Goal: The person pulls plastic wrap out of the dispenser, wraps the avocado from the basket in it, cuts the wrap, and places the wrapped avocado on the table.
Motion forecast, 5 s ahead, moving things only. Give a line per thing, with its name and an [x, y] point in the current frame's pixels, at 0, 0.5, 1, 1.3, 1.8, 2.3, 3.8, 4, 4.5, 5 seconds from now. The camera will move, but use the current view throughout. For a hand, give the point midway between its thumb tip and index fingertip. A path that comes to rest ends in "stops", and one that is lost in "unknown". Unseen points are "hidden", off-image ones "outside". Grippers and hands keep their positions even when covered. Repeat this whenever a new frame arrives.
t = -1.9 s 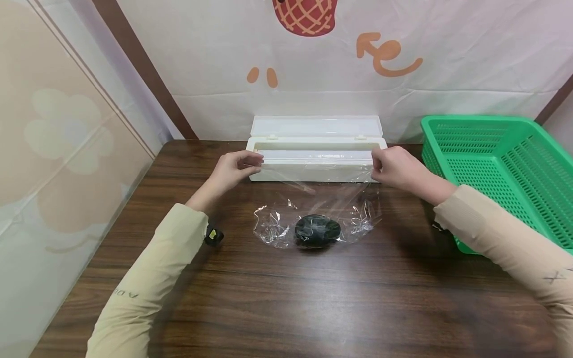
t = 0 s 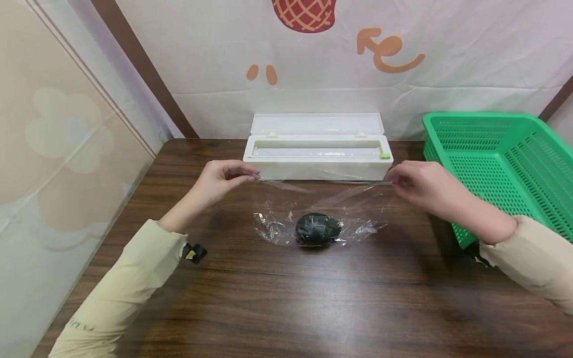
clear plastic wrap sheet: [321, 210] [322, 213] [321, 216] [321, 219] [321, 223] [320, 228] stops
left hand: [245, 176] [242, 182] [239, 185] [239, 190] [239, 197] [240, 208] [245, 228] [247, 227] [252, 230] [253, 232]
right hand: [381, 184] [386, 192] [388, 205] [389, 211] [389, 221] [386, 230] [376, 244] [372, 244] [366, 244] [364, 243]

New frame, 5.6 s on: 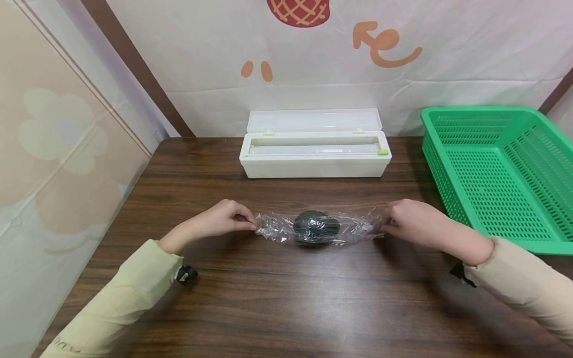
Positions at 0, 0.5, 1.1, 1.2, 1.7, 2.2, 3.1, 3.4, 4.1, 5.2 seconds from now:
dark green avocado: [316, 227] [316, 227] [316, 227] [316, 227] [316, 227] [317, 227] [320, 236] [320, 238] [318, 236] [325, 239]
clear plastic wrap sheet: [317, 226] [317, 227] [316, 227] [316, 228] [314, 228] [315, 229] [310, 244] [312, 245] [313, 240] [324, 247]
left hand: [245, 228] [261, 214] [290, 215] [293, 216] [299, 222] [300, 225] [301, 232] [300, 233] [298, 232] [307, 240]
right hand: [371, 228] [355, 215] [320, 222] [316, 223] [309, 226] [308, 225] [313, 229] [317, 225] [329, 238] [324, 234]

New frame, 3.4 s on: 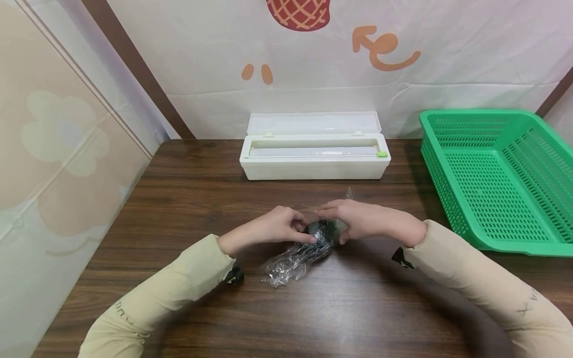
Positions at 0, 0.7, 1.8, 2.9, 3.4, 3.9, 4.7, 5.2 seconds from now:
dark green avocado: [320, 240] [318, 237] [325, 240] [331, 240] [331, 240] [330, 239] stops
clear plastic wrap sheet: [312, 247] [313, 242] [324, 248] [330, 249] [330, 249] [329, 249] [324, 248] [324, 247]
left hand: [300, 234] [298, 234] [307, 242] [306, 213] [310, 211] [313, 212] [311, 209] [311, 206]
right hand: [317, 226] [329, 240] [324, 236] [327, 227] [326, 216] [322, 214] [322, 209] [317, 212]

